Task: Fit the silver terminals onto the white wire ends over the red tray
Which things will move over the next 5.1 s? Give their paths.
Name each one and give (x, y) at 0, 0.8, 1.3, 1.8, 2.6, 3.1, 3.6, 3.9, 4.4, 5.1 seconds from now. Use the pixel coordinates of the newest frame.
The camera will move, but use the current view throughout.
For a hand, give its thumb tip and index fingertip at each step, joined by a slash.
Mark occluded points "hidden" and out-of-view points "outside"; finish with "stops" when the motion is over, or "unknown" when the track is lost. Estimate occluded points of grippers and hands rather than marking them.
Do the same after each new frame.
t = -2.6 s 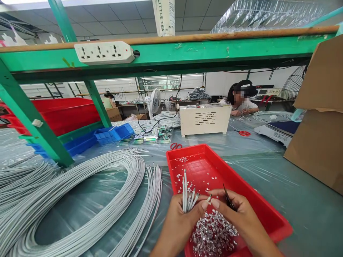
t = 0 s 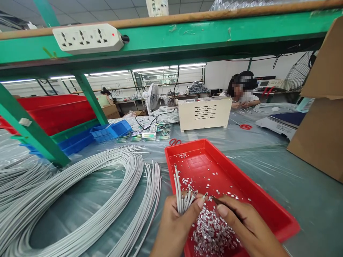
small bunch of white wires: (181, 201) (185, 203) (187, 205) (187, 207) (185, 204) (186, 202) (194, 209) (199, 215) (198, 210) (196, 211)
black thread snips: (225, 206) (224, 211) (225, 213) (224, 214) (225, 214) (230, 209) (235, 207) (235, 205) (235, 203) (238, 207)
left hand: (204, 199)/(203, 200) (209, 203)/(206, 213) (209, 207)/(204, 220) (209, 207)/(205, 213) (207, 205)/(204, 207) (208, 206)/(205, 209) (211, 209)/(213, 216) (211, 210)/(215, 222) (214, 210)/(216, 220) (210, 212)/(213, 215)
right hand: (218, 204)/(208, 211) (214, 211)/(216, 226) (218, 214)/(221, 230) (215, 214)/(213, 224) (214, 215)/(216, 228) (216, 207)/(215, 211) (210, 218)/(213, 210) (211, 214)/(216, 212) (213, 212)/(216, 210) (216, 204)/(215, 204)

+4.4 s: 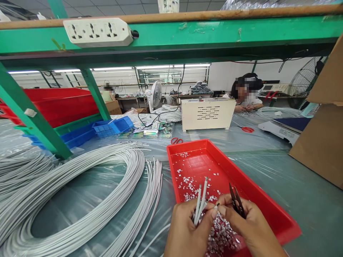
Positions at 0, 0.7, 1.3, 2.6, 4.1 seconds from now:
small bunch of white wires: (200, 208) (198, 208) (196, 206) (193, 203) (196, 204)
black thread snips: (237, 203) (241, 207) (244, 212) (249, 215) (245, 206)
left hand: (216, 209)/(217, 218) (212, 210)/(215, 213) (211, 207)/(218, 221) (219, 211)/(213, 207) (216, 203)/(217, 220)
right hand: (215, 210)/(218, 208) (219, 202)/(217, 203) (222, 215)/(220, 218) (223, 208)/(222, 205) (222, 204)/(223, 209)

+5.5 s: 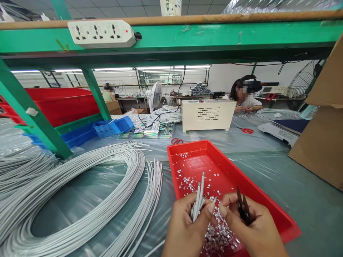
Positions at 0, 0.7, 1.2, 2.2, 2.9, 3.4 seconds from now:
black thread snips: (243, 208) (242, 205) (242, 204) (243, 205) (249, 203) (239, 191)
right hand: (221, 206)/(223, 216) (219, 203)/(221, 211) (220, 204)/(223, 212) (219, 202)/(221, 208) (225, 199)/(224, 200) (216, 189)/(216, 194)

